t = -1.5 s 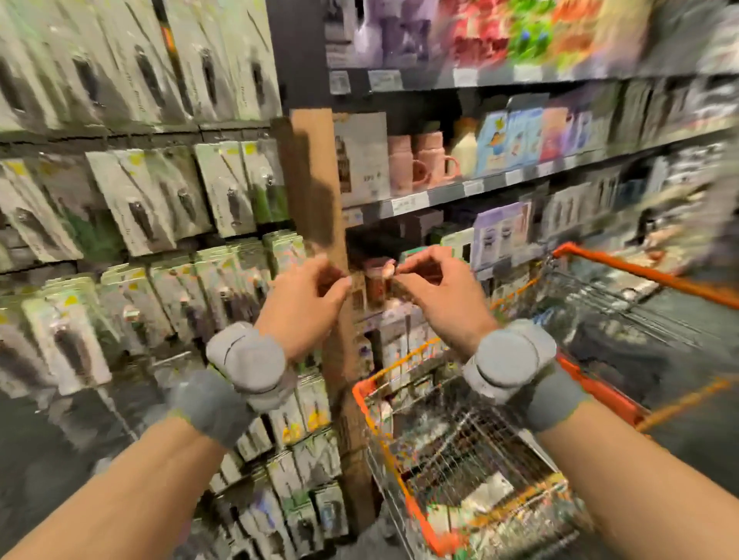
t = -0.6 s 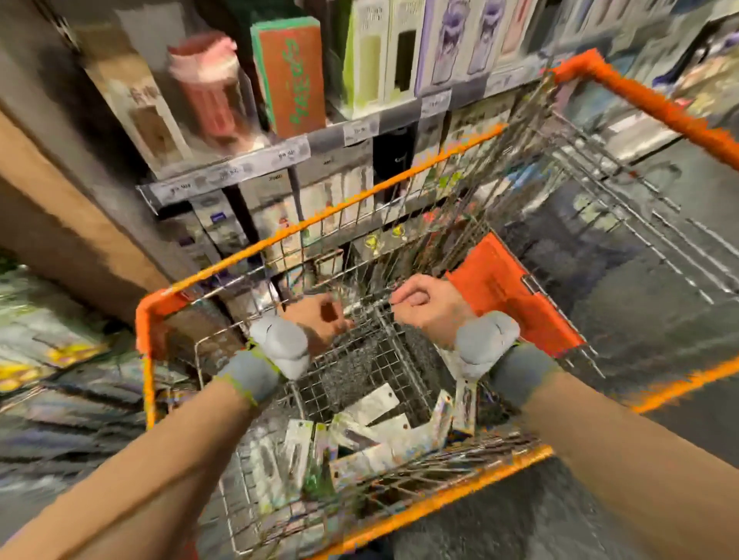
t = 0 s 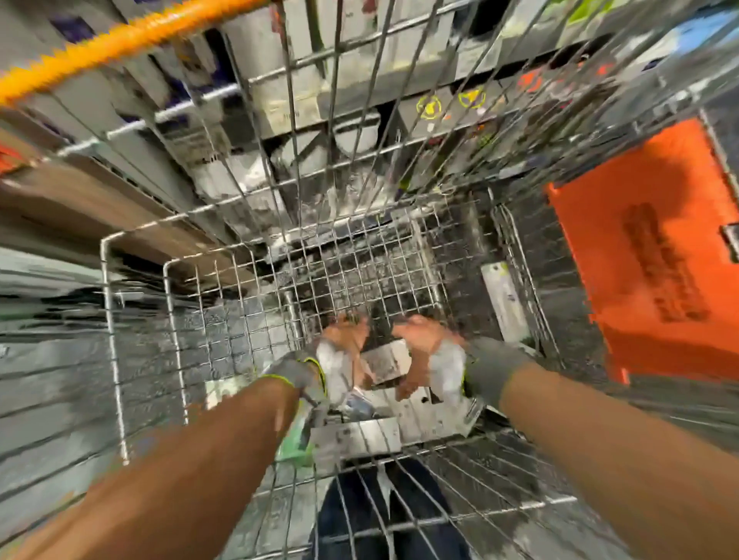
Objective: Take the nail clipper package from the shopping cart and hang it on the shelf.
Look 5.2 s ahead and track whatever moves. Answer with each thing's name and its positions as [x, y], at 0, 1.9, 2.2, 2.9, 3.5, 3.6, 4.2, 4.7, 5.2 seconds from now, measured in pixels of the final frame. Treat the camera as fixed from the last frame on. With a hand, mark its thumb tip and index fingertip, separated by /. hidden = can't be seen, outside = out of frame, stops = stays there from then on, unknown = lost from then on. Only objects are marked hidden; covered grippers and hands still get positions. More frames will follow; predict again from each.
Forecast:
green-and-white nail clipper package: hidden [319, 262] [343, 236] [363, 124] hidden hidden hidden hidden hidden
large nail clipper package: hidden [326, 332] [340, 318] [396, 268] hidden hidden hidden hidden hidden
white nail clipper package: hidden [341, 251] [368, 230] [469, 77] hidden hidden hidden hidden hidden
white nail clipper package: hidden [354, 311] [372, 304] [462, 245] hidden hidden hidden hidden hidden
left hand: [363, 363]/[361, 331] [355, 301]/[354, 291] [362, 256]/[373, 245] [390, 160]/[398, 151] unknown
right hand: [398, 358]/[391, 325] [370, 268]/[362, 289] [350, 265]/[326, 264] [411, 158]/[358, 149] unknown

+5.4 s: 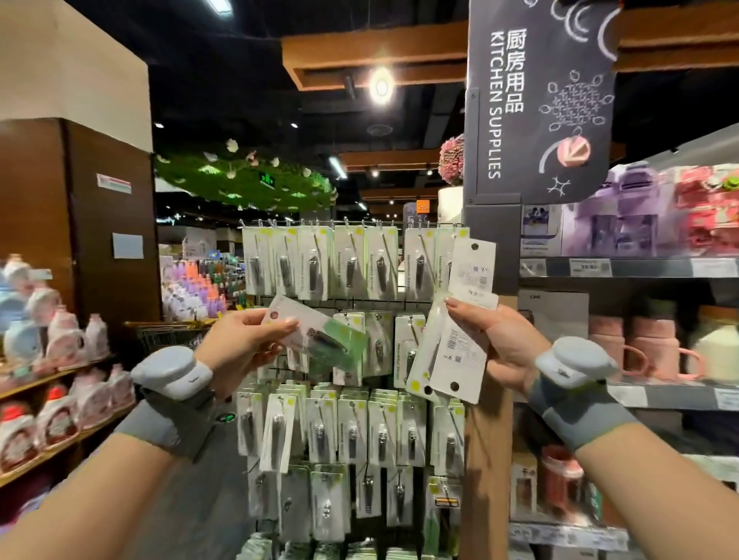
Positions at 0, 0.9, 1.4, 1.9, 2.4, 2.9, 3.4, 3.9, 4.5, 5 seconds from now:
green-and-white nail clipper package: [318, 334] [295, 342] [301, 343] [305, 345] [306, 346] [319, 336] [310, 347] stops
large nail clipper package: [427, 352] [335, 327] [331, 321] [332, 320] [330, 317] [334, 318] [331, 316] [323, 312] [311, 295] [319, 295]
white nail clipper package: [472, 271] [368, 263] [361, 258] [362, 258] [361, 257] [364, 258] [362, 255] [353, 250] [346, 242] [357, 249]
white nail clipper package: [463, 349] [359, 326] [355, 318] [356, 317] [355, 316] [358, 317] [356, 314] [346, 312] [333, 297] [343, 295]
left hand: [299, 323]/[297, 329] [292, 311]/[291, 317] [304, 309]/[301, 315] [305, 311]/[303, 317] [309, 311]/[306, 319] [305, 307]/[313, 299] [292, 312]/[297, 316] [335, 299]/[320, 310] [330, 289]/[325, 290] [318, 294]/[328, 284]
right hand: [444, 307]/[439, 298] [350, 294]/[346, 285] [342, 287]/[340, 279] [342, 288]/[341, 279] [342, 286]/[340, 278] [344, 287]/[343, 277] [342, 285]/[341, 277] [330, 278]/[328, 272] [341, 256]/[321, 261] [335, 275]/[326, 270]

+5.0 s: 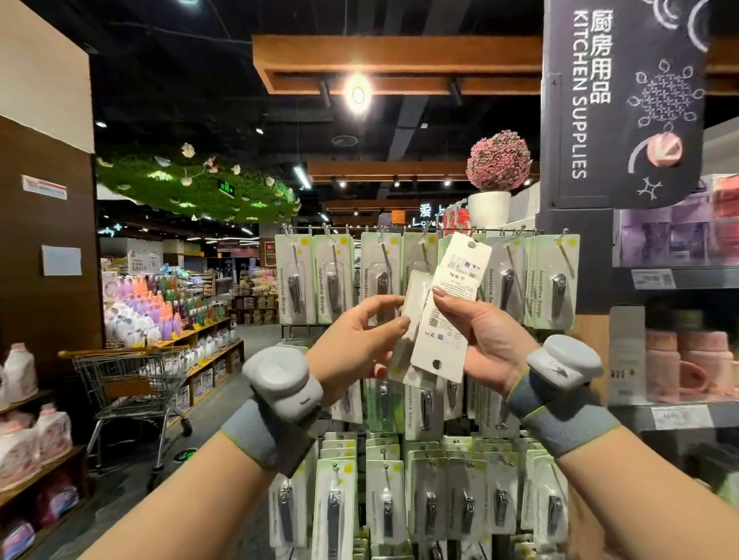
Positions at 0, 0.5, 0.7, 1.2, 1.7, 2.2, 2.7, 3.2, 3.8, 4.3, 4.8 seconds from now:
large nail clipper package: [408, 327] [400, 317] [397, 320] [386, 375] [380, 438] [358, 420] [402, 497] outside outside outside outside
white nail clipper package: [464, 263] [466, 265] [469, 266] [452, 265] [409, 296] [413, 294] [468, 354] [559, 435] [545, 436] [531, 430] [514, 423]
white nail clipper package: [445, 326] [449, 330] [460, 333] [471, 341] [442, 373] [432, 377] [483, 438] [572, 531] [560, 527] [546, 514] [529, 506]
left hand: [410, 325]/[414, 310] [382, 315]/[390, 325] [368, 309]/[383, 316] [369, 322]/[369, 321] [388, 362]/[377, 355] [349, 355]/[349, 350] [401, 426]/[396, 423] [450, 550]/[449, 552] [431, 550]/[431, 552] outside [411, 551]/[408, 542]
right hand: [427, 299]/[421, 292] [432, 303]/[422, 294] [436, 306]/[430, 299] [424, 340]/[418, 325] [398, 388]/[393, 371] [384, 380]/[394, 371] [431, 430]/[439, 420] [519, 495]/[521, 492] [513, 495]/[510, 488] [503, 488]/[502, 482] [487, 482]/[484, 474]

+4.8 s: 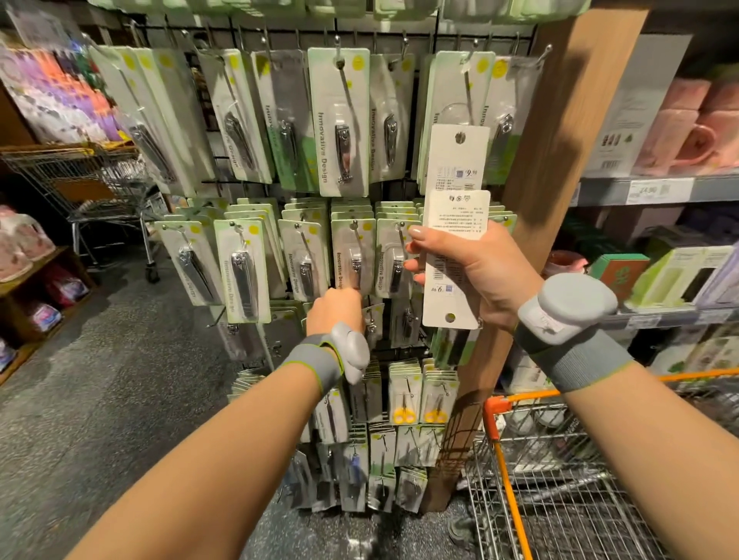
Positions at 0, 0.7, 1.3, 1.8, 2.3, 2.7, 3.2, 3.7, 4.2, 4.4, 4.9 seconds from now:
large nail clipper package: [369, 323] [350, 335] [350, 335] [350, 335] hidden hidden hidden hidden hidden hidden hidden
white nail clipper package: [457, 165] [342, 141] [335, 136] [355, 123] [428, 127] [463, 176] [459, 186] [439, 185] [387, 131] [367, 104] [349, 97]
white nail clipper package: [454, 259] [352, 250] [345, 240] [365, 228] [429, 235] [459, 272] [457, 276] [449, 280] [451, 243] [484, 217] [484, 171]
long nail clipper package: [244, 270] [244, 270] [242, 273] [232, 268] [324, 332] [368, 349] [373, 336] stops
left hand: [341, 309]/[342, 303] [210, 218]/[215, 200] [219, 224]/[225, 218] [229, 228]/[222, 224] [324, 295]/[318, 292] [352, 319]/[362, 321] [351, 313]/[357, 309] [357, 288]/[367, 291] [379, 122]/[391, 129] [360, 78]/[372, 87] [307, 107]/[334, 89]
right hand: [410, 235]/[409, 229] [300, 224]/[303, 213] [292, 213]/[300, 204] [315, 203]/[318, 196] [381, 207]/[383, 201] [413, 245]/[414, 235] [413, 251]/[414, 245] [402, 256]/[400, 245] [388, 216]/[373, 203] [428, 170]/[413, 169] [416, 151]/[417, 139]

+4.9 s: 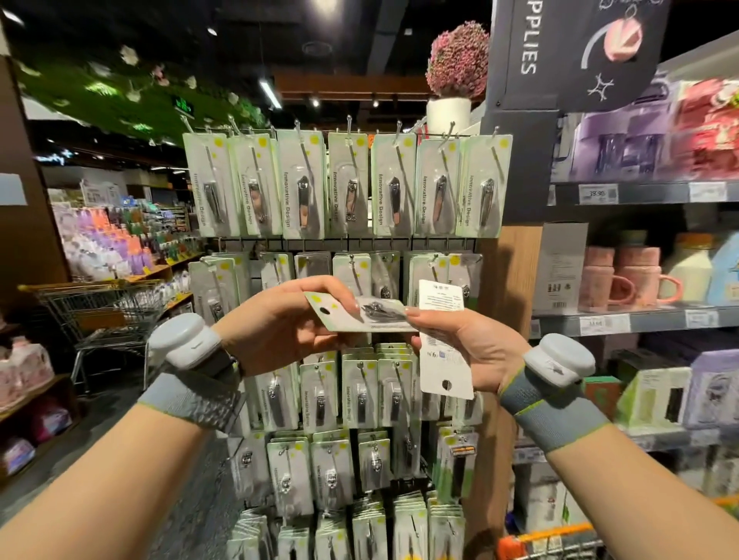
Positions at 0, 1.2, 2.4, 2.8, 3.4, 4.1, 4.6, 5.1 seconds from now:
white nail clipper package: [364, 313] [399, 290] [361, 261] [348, 260] [318, 255] [382, 302] [389, 298] [391, 293]
white nail clipper package: [445, 339] [461, 287] [482, 256] [470, 257] [504, 251] [475, 282] [462, 281] [459, 280]
left hand: [342, 318]/[356, 309] [389, 237]/[382, 243] [350, 231]/[349, 226] [334, 228]/[331, 225] [310, 221]/[308, 219] [376, 266]/[375, 255] [380, 262]/[385, 253] [370, 265]/[374, 261]
right hand: [402, 326]/[402, 322] [417, 267]/[415, 261] [445, 235]/[446, 230] [435, 235]/[434, 232] [476, 225]/[475, 209] [440, 258]/[437, 258] [429, 256]/[428, 258] [432, 241]/[421, 253]

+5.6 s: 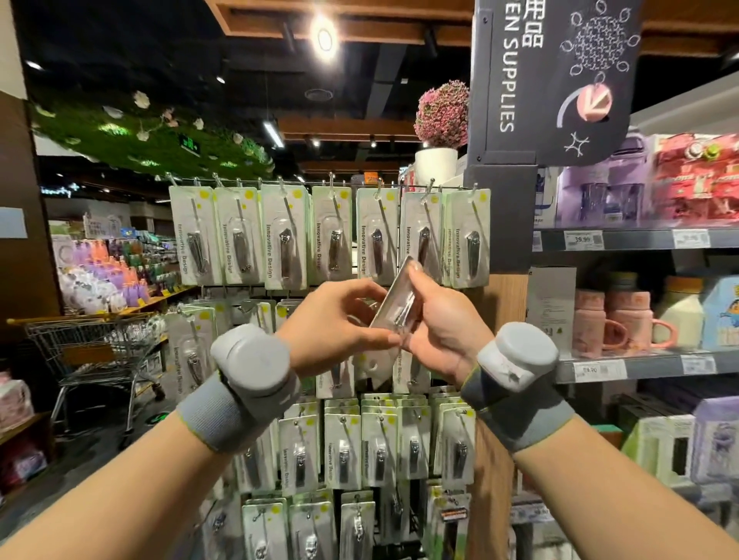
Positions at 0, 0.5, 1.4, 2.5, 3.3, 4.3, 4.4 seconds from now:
white nail clipper package: [395, 314] [358, 321] [284, 330] [205, 346] [230, 346] [225, 356] [225, 356]
left hand: [406, 343]/[399, 311] [338, 285]/[333, 273] [276, 286]/[276, 282] [211, 313]/[212, 305] [225, 307]/[225, 303] [229, 306]/[236, 310] [238, 311]/[247, 315]
right hand: [403, 264]/[381, 284] [392, 333]/[391, 314] [313, 296]/[312, 282] [242, 307]/[245, 298] [246, 300]/[251, 304] [307, 298]/[304, 304] [326, 309]/[320, 315]

